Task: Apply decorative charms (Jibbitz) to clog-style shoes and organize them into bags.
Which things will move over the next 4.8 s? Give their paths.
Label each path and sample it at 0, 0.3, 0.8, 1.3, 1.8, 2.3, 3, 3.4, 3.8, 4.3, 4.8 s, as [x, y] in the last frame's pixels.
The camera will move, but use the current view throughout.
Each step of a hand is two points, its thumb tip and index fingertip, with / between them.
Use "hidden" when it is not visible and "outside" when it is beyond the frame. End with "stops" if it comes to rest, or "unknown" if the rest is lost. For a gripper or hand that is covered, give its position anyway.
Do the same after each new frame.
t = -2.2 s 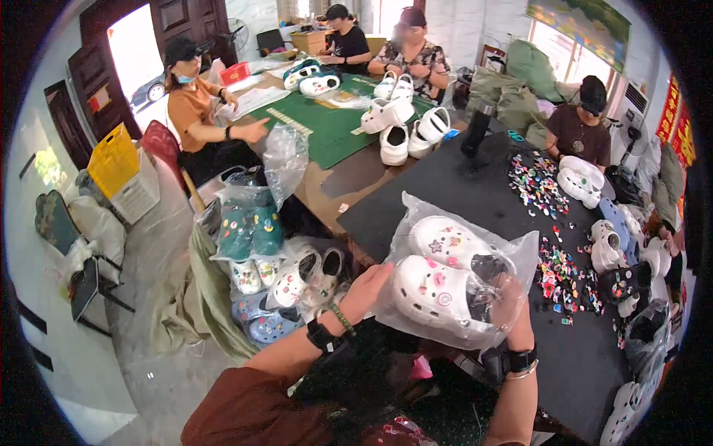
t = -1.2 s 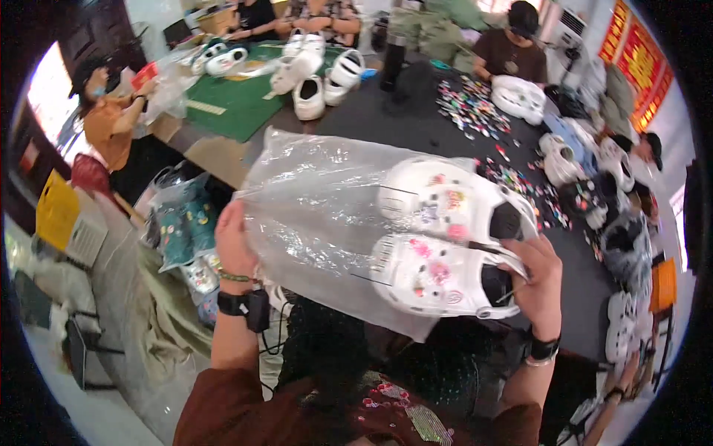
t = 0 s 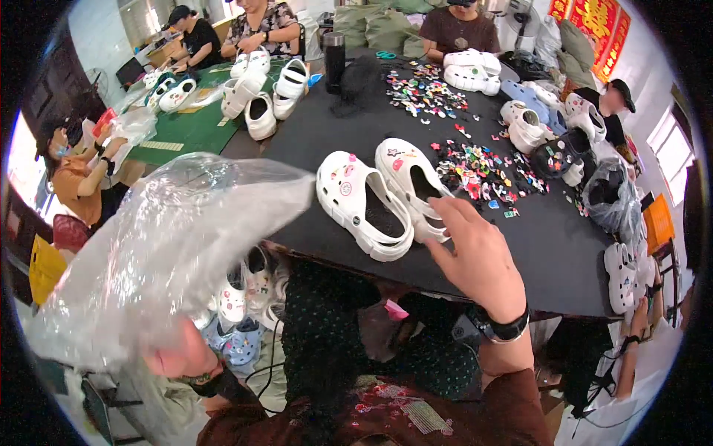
white clog with pink charms: [361, 205] [361, 205] [361, 205] [361, 205] [361, 205] [361, 205] [361, 205] [357, 204] [349, 204] [336, 205] [331, 205]
white clog with star charm: [416, 187] [416, 187] [416, 187] [416, 187] [416, 187] [416, 187] [416, 187] [411, 189] [400, 230] [387, 273] [397, 250]
clear plastic bag with slipper logo: [167, 256] [240, 248] [267, 308] [292, 297] [376, 257] [360, 290] [198, 118] [217, 166] stops
left hand: [139, 338]/[127, 308] [200, 305]/[201, 275] [285, 289]/[301, 264] [275, 309]/[284, 289] [219, 291]/[229, 265] [333, 332]/[339, 302] [236, 160]/[225, 136] [392, 268]/[391, 230] [304, 251]/[310, 247] [274, 234]/[295, 223] [362, 279]/[369, 257]
right hand: [428, 243]/[433, 204] [397, 313]/[392, 237] [410, 340]/[410, 291] [418, 303]/[421, 289] [445, 286]/[448, 273] [374, 353]/[356, 345] [454, 247]/[469, 220] [436, 248]/[441, 216] [393, 307]/[394, 278] [352, 324]/[344, 305] [367, 317]/[363, 310]

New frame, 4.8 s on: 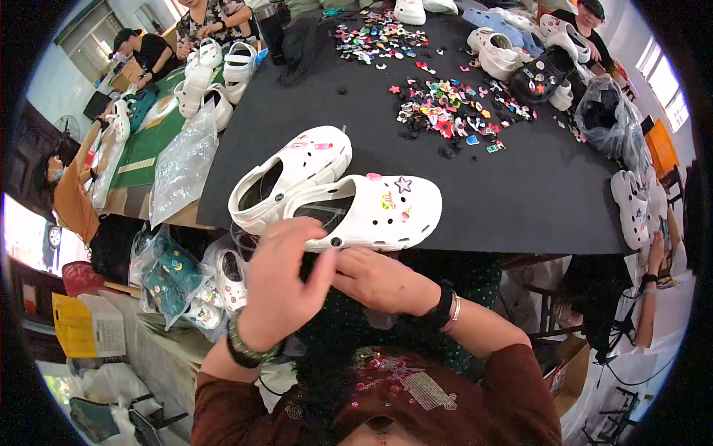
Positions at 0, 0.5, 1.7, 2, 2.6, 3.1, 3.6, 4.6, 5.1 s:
white clog with pink charms: [290, 176] [290, 176] [290, 176] [290, 176] [290, 176] [302, 169] [306, 167] [298, 139] [294, 141]
white clog with star charm: [365, 212] [370, 212] [364, 222] [367, 220] [366, 194] [353, 200] [352, 199] [349, 189] [353, 188]
left hand: [319, 254]/[321, 229] [382, 187]/[377, 197] [384, 205]/[391, 203] [385, 203]/[391, 202] [380, 163]/[380, 179] [265, 164]/[277, 177] [282, 143]/[305, 153] [312, 161]/[311, 150] [313, 156]/[311, 149]
right hand: [345, 291]/[340, 283] [369, 293]/[362, 285] [403, 196]/[403, 187] [404, 174]/[406, 175] [431, 161]/[437, 120] [393, 225]/[380, 155] [392, 223]/[378, 152] [388, 197]/[383, 143] [342, 143]/[347, 119]

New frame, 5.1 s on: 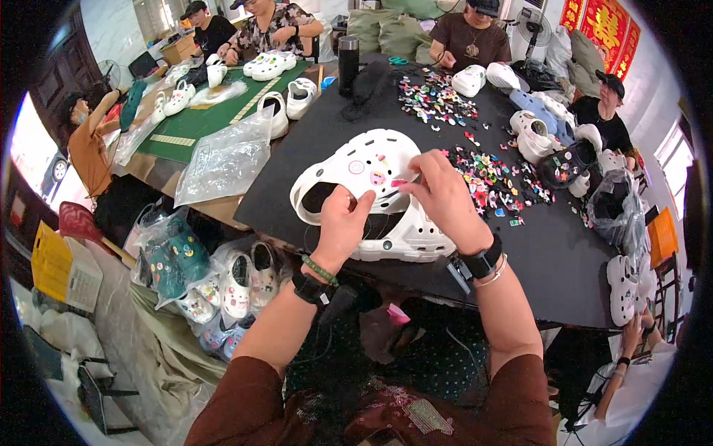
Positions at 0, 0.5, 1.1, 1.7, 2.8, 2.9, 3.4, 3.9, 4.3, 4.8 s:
white clog with pink charms: [354, 173] [350, 177] [353, 177] [351, 179] [357, 182] [357, 181] [356, 175] [342, 166] [318, 157] [261, 63]
white clog with star charm: [401, 232] [401, 232] [401, 232] [401, 232] [401, 232] [401, 232] [396, 226] [358, 213] [340, 197] [288, 72]
left hand: [373, 193]/[371, 185] [372, 194]/[368, 197] [368, 190]/[369, 188] [368, 196]/[369, 187] [375, 210]/[363, 199] [367, 214]/[351, 191] [355, 216]/[341, 175] [314, 207]/[310, 188] [300, 183]/[294, 176] [262, 72]/[252, 70]
right hand: [405, 189]/[415, 170] [393, 176]/[384, 154] [395, 184]/[383, 156] [384, 162]/[388, 160] [468, 153]/[472, 148] [478, 168]/[485, 155] [451, 231]/[456, 228] [424, 240]/[430, 228] [423, 252]/[426, 243] [426, 266]/[427, 253]

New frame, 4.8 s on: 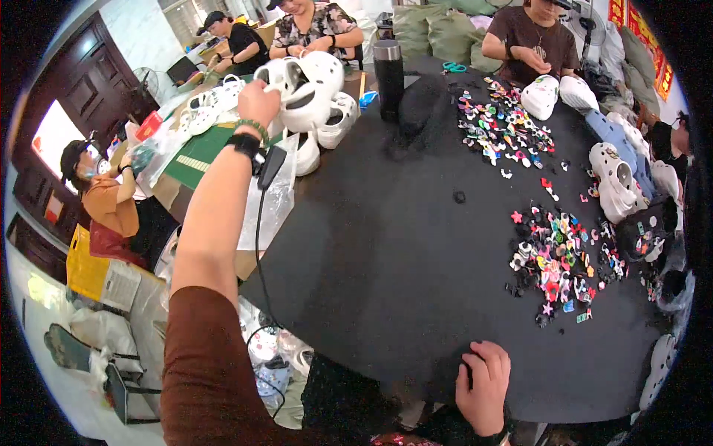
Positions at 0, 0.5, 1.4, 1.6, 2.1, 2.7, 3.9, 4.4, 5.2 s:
white clog with pink charms: [278, 80] [301, 97] stops
white clog with star charm: [312, 91] [346, 87] stops
clear plastic bag with slipper logo: [273, 195] [273, 195] [246, 215] [231, 226] [164, 155] [152, 182] stops
teal clog with flip-flop charm: [212, 290] [212, 290] [212, 290] [212, 290] [212, 290] [212, 288] [169, 341] [396, 337] [376, 311]
teal clog with round charms: [184, 305] [184, 305] [184, 305] [184, 305] hidden hidden [176, 277] [466, 329] [475, 323]
clear plastic bag with barcode label: [188, 303] [188, 303] [188, 303] [188, 303] [188, 303] [195, 289] [138, 360] [432, 343] [440, 311]
left hand: [279, 92]/[268, 90] [324, 110]/[316, 95] [235, 248]/[234, 249] [213, 252]/[215, 253] [128, 148]/[125, 141] [188, 258]/[168, 262] [146, 251]/[150, 242] [440, 292]/[452, 290] [434, 429]/[439, 419]
right hand: [466, 371]/[470, 360] [470, 368]/[473, 357] [483, 352]/[484, 344] [485, 349]/[484, 341] [489, 355]/[487, 349] [491, 355]/[491, 349] [477, 349]/[478, 343] [513, 378]/[488, 370] [457, 410]/[446, 419]

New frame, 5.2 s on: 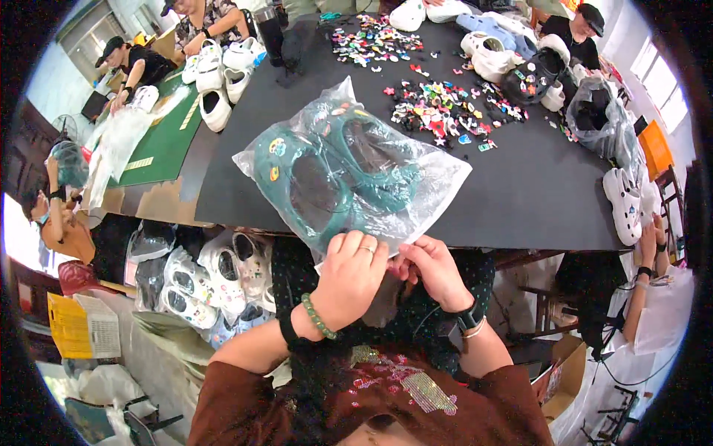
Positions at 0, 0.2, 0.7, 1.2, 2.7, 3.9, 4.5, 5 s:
teal clog with flip-flop charm: [299, 187] [305, 186] [301, 183] [302, 181] [358, 239] [367, 246] [394, 247] [344, 181]
teal clog with round charms: [368, 151] [371, 152] [371, 151] [347, 138] [390, 165] [400, 145] [432, 158] [411, 160]
clear plastic bag with barcode label: [351, 173] [354, 174] [356, 167] [342, 167] [345, 193] [348, 173] [264, 181] [243, 133]
left hand: [385, 266]/[382, 249] [380, 269]/[383, 259] [379, 251]/[369, 251] [381, 247]/[376, 252] [246, 121]/[241, 127] [221, 121]/[244, 110] [181, 145]/[176, 136] [188, 138]/[155, 154]
right hand: [399, 245]/[396, 259] [424, 227]/[420, 239] [479, 177]/[470, 192] [362, 226]/[362, 183] [439, 249]/[437, 243] [454, 263]/[460, 257] [473, 261]/[481, 259] [385, 223]/[384, 191]

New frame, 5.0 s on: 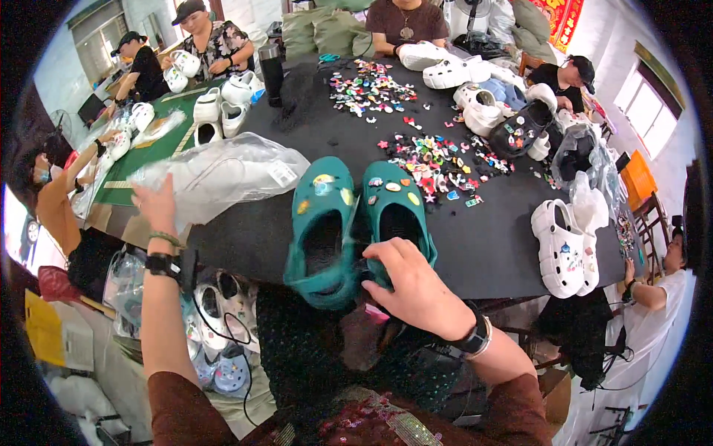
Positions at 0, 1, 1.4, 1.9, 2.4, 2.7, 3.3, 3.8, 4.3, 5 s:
teal clog with flip-flop charm: [323, 232] [304, 232] [310, 224] [319, 224] [317, 213] [320, 212] [310, 198] stops
teal clog with round charms: [396, 221] [376, 240] [367, 268] [371, 284] [366, 266] [366, 266] [368, 233] [365, 239] stops
round yellow and pink charm: [323, 181] [323, 181] [323, 181] [323, 181] [323, 181] [323, 181] [323, 181] [323, 181] [347, 173] [351, 150]
left hand: [169, 175]/[134, 186] [340, 270]/[309, 255] [316, 264]/[309, 252] [312, 278]/[300, 225] [316, 230]/[296, 202] [335, 202]/[310, 227] [328, 193]/[329, 195] [338, 200]/[340, 191] [335, 202]/[344, 186] [342, 202]/[346, 198]
right hand: [371, 283]/[370, 253] [383, 306]/[407, 255] [345, 357]/[350, 300] [340, 351]/[319, 324] [347, 332]/[325, 303] [350, 332]/[328, 302] [364, 294]/[352, 268] [372, 188]/[366, 161] [356, 189]/[345, 166] [354, 153]/[351, 152]

